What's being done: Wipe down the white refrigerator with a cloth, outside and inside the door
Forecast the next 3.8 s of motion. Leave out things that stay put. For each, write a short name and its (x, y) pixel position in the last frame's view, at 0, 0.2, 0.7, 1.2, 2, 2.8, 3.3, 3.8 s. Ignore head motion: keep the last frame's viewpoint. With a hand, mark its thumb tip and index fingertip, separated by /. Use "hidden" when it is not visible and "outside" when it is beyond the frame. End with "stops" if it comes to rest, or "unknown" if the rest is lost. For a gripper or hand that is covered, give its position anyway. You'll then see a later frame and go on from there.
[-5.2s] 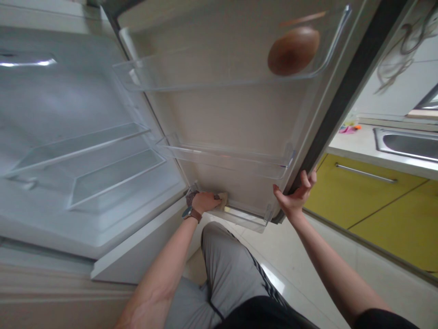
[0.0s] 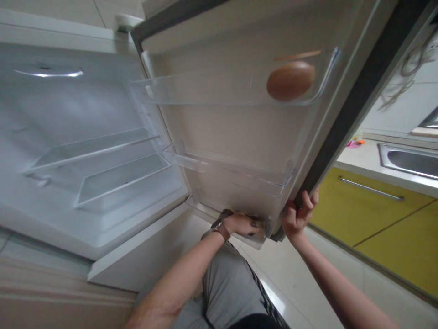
brown and beige patterned cloth: (245, 227) (233, 212) (155, 213) (186, 202) (256, 254) (201, 215) (237, 239) (242, 260)
left hand: (262, 231)/(252, 234) (224, 200)/(224, 208) (126, 207)/(144, 198) (189, 196)/(188, 194) (237, 235)/(248, 236) (186, 211)/(194, 204) (222, 228)/(230, 225) (224, 242)/(232, 242)

